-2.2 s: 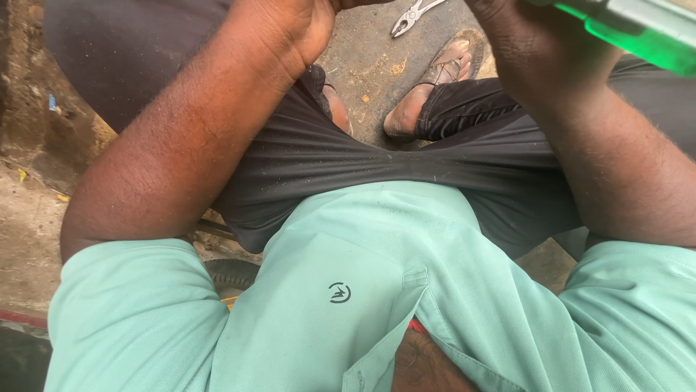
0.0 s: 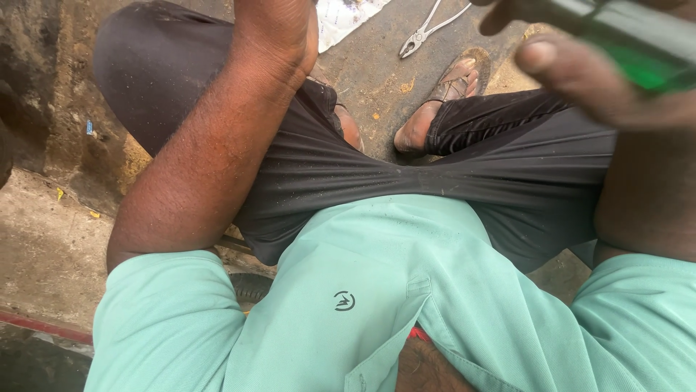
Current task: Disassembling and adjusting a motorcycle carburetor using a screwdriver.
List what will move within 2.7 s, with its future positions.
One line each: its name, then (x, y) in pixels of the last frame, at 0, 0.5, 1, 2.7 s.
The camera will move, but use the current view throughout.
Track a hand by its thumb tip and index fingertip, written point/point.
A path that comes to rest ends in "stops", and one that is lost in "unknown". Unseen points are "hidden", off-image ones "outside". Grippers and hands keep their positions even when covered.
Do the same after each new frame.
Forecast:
green-handled screwdriver: (622, 38) (482, 86) outside hidden
right hand: (549, 50)/(529, 20) (430, 47)/outside (538, 11)/outside unknown

